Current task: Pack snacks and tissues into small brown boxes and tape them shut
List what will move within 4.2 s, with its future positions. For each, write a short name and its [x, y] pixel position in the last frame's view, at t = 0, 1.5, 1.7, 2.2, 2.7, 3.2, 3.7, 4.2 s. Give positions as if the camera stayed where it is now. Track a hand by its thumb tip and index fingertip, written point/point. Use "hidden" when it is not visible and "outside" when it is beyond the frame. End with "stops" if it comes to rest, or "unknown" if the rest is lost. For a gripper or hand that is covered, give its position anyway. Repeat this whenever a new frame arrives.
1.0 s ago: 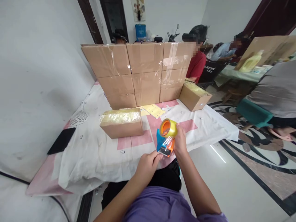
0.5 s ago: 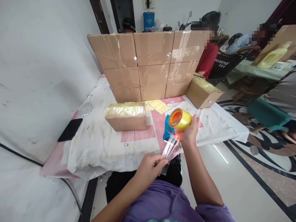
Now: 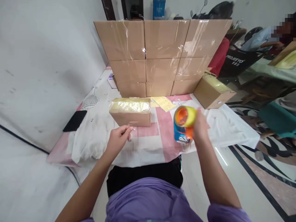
orange and blue tape dispenser with yellow roll: [184, 124] [174, 123] stops
small brown box with taped top: [131, 112] [129, 105] [129, 105] [130, 105] [130, 108] [126, 107] [239, 119] [216, 105]
left hand: [129, 129]/[129, 135] [131, 118]/[134, 109] [132, 121]/[134, 110] [130, 121]/[133, 110] [128, 122]/[132, 112] [109, 111]/[107, 105] [216, 100]/[213, 99] [171, 94]/[167, 96]
right hand: [203, 109]/[191, 118] [159, 87]/[159, 85] [175, 94]/[175, 94] [173, 97]/[176, 97] [150, 114]/[149, 115] [142, 124]/[143, 111] [234, 136]/[236, 135] [215, 116]/[222, 113]

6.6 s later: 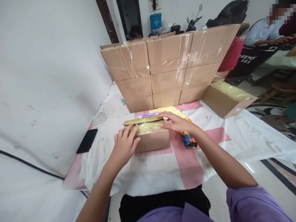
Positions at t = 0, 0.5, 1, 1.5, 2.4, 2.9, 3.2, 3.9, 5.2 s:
orange and blue tape dispenser with yellow roll: [189, 139] [189, 139] [189, 139] [189, 139] [189, 139] [189, 139] [185, 132] [189, 133] [187, 128]
small brown box with taped top: [148, 134] [147, 135] [151, 141] [150, 141] [145, 129] [150, 127] [150, 127] stops
purple tissue pack: [146, 115] [151, 103] [155, 92] [149, 124] [144, 126] hidden hidden hidden hidden
left hand: [138, 138]/[140, 127] [133, 148]/[136, 148] [147, 159]/[144, 140] [128, 133]/[130, 129] [123, 148]/[118, 119] [132, 126]/[136, 121] [144, 137]/[141, 130] [184, 152]/[187, 161] [143, 134]/[140, 128]
right hand: [162, 124]/[156, 117] [158, 106]/[158, 113] [158, 101]/[162, 92] [159, 129]/[151, 115] [160, 109]/[160, 97] [172, 113]/[167, 107] [183, 124]/[185, 121] [202, 125]/[191, 134] [156, 117]/[161, 124]

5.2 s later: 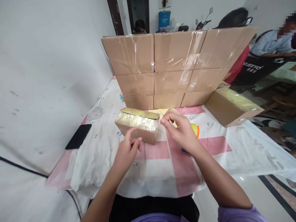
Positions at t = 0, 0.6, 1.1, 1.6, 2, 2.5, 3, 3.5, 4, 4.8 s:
small brown box with taped top: [138, 125] [139, 122] [139, 123] [138, 123] [137, 122] [135, 123] [133, 124] [271, 148] [264, 142] [257, 136]
left hand: [140, 137]/[138, 129] [125, 125]/[118, 117] [125, 125]/[119, 119] stops
right hand: [157, 120]/[162, 129] [159, 99]/[163, 99] [159, 115]/[157, 116] [187, 107]/[183, 107] [185, 108]/[184, 109] [172, 122]/[173, 122] [153, 123]/[156, 121] [284, 174]/[283, 161] unknown

